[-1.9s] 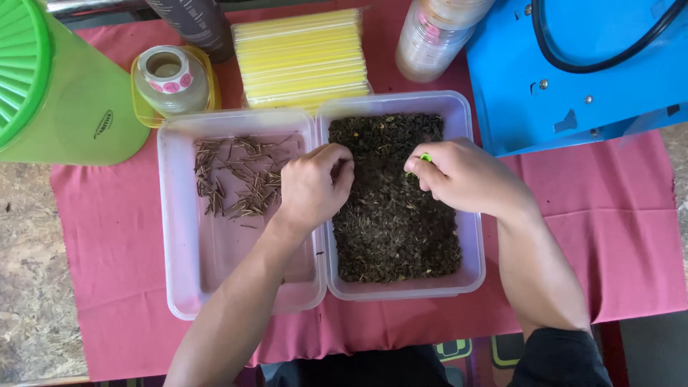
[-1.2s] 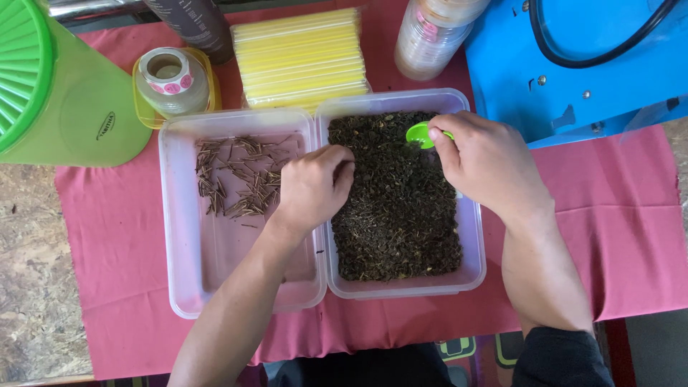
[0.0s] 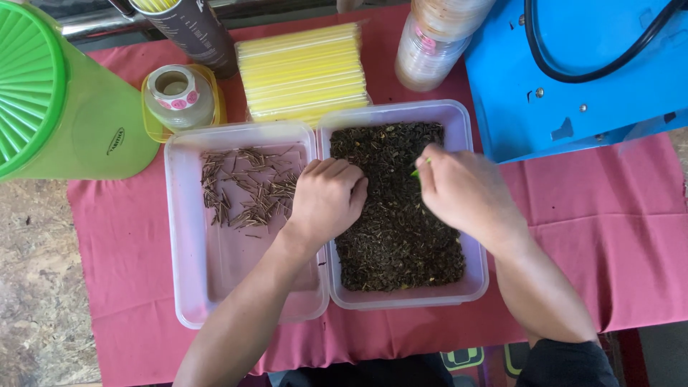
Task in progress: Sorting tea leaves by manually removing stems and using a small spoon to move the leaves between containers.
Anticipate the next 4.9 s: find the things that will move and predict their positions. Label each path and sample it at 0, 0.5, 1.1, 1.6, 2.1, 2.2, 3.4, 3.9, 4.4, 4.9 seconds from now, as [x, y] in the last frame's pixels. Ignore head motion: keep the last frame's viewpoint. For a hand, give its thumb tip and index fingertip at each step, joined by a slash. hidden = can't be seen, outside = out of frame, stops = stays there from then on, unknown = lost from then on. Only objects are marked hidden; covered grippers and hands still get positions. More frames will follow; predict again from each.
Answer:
small green plastic spoon: [417, 171] [415, 179] [400, 147] [405, 169] [404, 173] [407, 172] [387, 142] [374, 166] [381, 166] [385, 160]
left hand: [362, 178]/[357, 183] [363, 174]/[367, 175] [346, 165]/[351, 161] [344, 165]/[353, 162] [344, 167]/[353, 162] [342, 166]/[353, 161] [334, 170]/[339, 167] [339, 180]/[343, 172] [345, 182]/[355, 177] [353, 180]/[359, 176]
right hand: [426, 157]/[429, 179] [427, 170]/[422, 183] [409, 144]/[409, 149] [418, 154]/[409, 171] [428, 160]/[416, 171] [430, 161]/[417, 172] [412, 144]/[400, 142] [394, 156]/[384, 161] [400, 148]/[390, 156] [409, 140]/[397, 146]

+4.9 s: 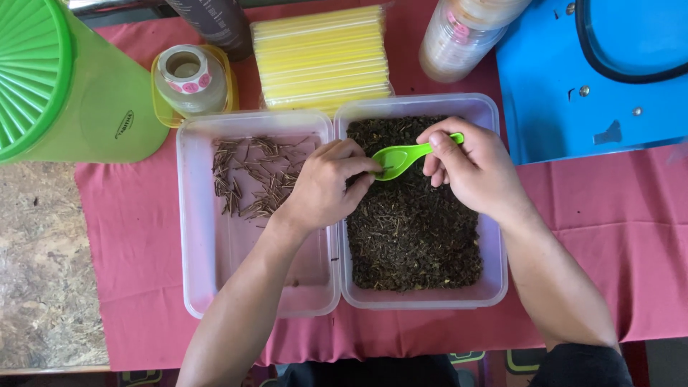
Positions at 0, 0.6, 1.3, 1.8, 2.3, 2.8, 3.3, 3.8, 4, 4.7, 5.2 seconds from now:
small green plastic spoon: [407, 156] [405, 158] [419, 149] [420, 152] [399, 163] [397, 166] [413, 154] [445, 173] [445, 179] [434, 165] [427, 165]
left hand: [371, 175]/[378, 171] [376, 180]/[379, 172] [374, 172]/[372, 170] [375, 167]/[368, 165] [364, 159]/[369, 152] [366, 160]/[370, 151] [359, 159]/[367, 145] [363, 164]/[370, 150] [356, 165]/[371, 151] [365, 166]/[383, 176] [388, 180]/[393, 179]
right hand: [436, 135]/[421, 141] [429, 142]/[416, 148] [444, 137]/[435, 139] [441, 145]/[431, 150] [416, 157]/[407, 157] [415, 158]/[405, 159] [439, 142]/[427, 145] [460, 161]/[452, 160] [456, 164]/[449, 168] [462, 137]/[448, 150] [454, 138]/[438, 152]

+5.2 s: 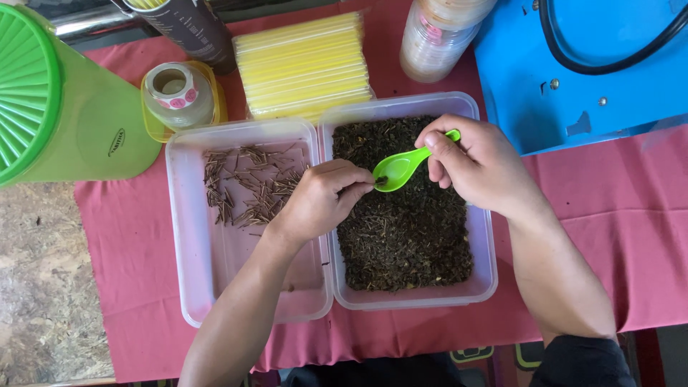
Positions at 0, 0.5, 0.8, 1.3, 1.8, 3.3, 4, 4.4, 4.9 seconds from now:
small green plastic spoon: [407, 164] [404, 169] [404, 168] [404, 168] [405, 167] [403, 167] [405, 153] [393, 162] [401, 157]
left hand: [372, 182]/[376, 180] [373, 185]/[376, 180] [373, 188]/[371, 179] [375, 193]/[380, 184] [378, 192]/[383, 188] [363, 172]/[366, 168] [357, 176]/[363, 172] [355, 176]/[360, 175] [362, 171]/[361, 174]
right hand: [431, 137]/[417, 151] [426, 141]/[415, 155] [425, 141]/[417, 156] [426, 141]/[414, 156] [425, 144]/[413, 155] [429, 142]/[416, 156] [426, 133]/[419, 143] [410, 144]/[402, 154] [424, 135]/[413, 146]

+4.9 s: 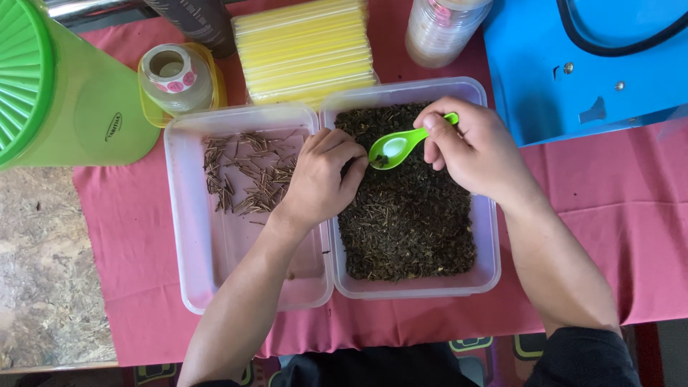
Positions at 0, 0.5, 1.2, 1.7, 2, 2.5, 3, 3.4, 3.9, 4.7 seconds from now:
small green plastic spoon: [404, 143] [402, 144] [409, 138] [381, 165] [373, 187] [391, 184] [429, 144] [410, 160] [423, 109] [403, 169]
thin brown tea stem: [374, 162] [374, 162] [357, 155] hidden hidden hidden hidden hidden hidden hidden
left hand: [364, 158]/[363, 161] [368, 159]/[359, 167] [349, 157]/[351, 162] [250, 176]/[245, 158] [314, 186]/[312, 164] [354, 203]/[357, 191] [376, 166]/[364, 165] [362, 162]/[364, 162] [355, 155]/[360, 155] [344, 143]/[352, 146]
right hand: [429, 120]/[417, 131] [425, 123]/[416, 135] [427, 135]/[420, 139] [403, 157]/[397, 160] [389, 179]/[389, 184] [403, 173]/[406, 185] [445, 135]/[443, 136] [423, 144]/[418, 153] [432, 126]/[422, 111] [422, 181]/[409, 179]

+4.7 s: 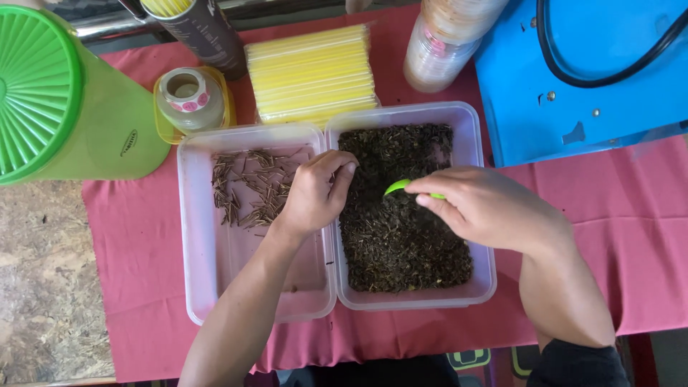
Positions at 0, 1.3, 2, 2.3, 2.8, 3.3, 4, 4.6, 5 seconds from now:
small green plastic spoon: [404, 186] [423, 178] [418, 178] [422, 177] [406, 190] [431, 168] [420, 163] [395, 158] [380, 172]
left hand: [348, 162]/[357, 164] [353, 171]/[360, 169] [372, 234]/[378, 174] [374, 217]/[375, 182] [375, 203]/[376, 182] [369, 187]/[373, 181] [353, 173]/[365, 173] [338, 173]/[357, 172] [347, 195]/[348, 191]
right hand: [423, 198]/[410, 195] [417, 174]/[418, 200] [428, 180]/[416, 182] [416, 172]/[423, 200] [399, 186]/[408, 213] [432, 153]/[420, 169] [434, 151]/[424, 158] [417, 156]/[402, 156] [398, 168]/[384, 170]

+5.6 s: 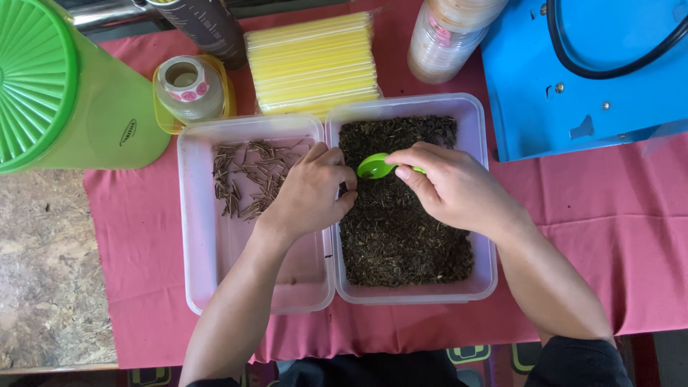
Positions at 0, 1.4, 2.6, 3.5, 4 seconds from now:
small green plastic spoon: [382, 166] [428, 156] [410, 170] [427, 175] [400, 159]
left hand: [354, 196]/[348, 193] [367, 175]/[375, 172] [353, 156]/[356, 152] stops
right hand: [397, 165]/[384, 164] [441, 147]/[429, 148] [409, 158]/[410, 180] [435, 151]/[443, 172] [412, 148]/[412, 156]

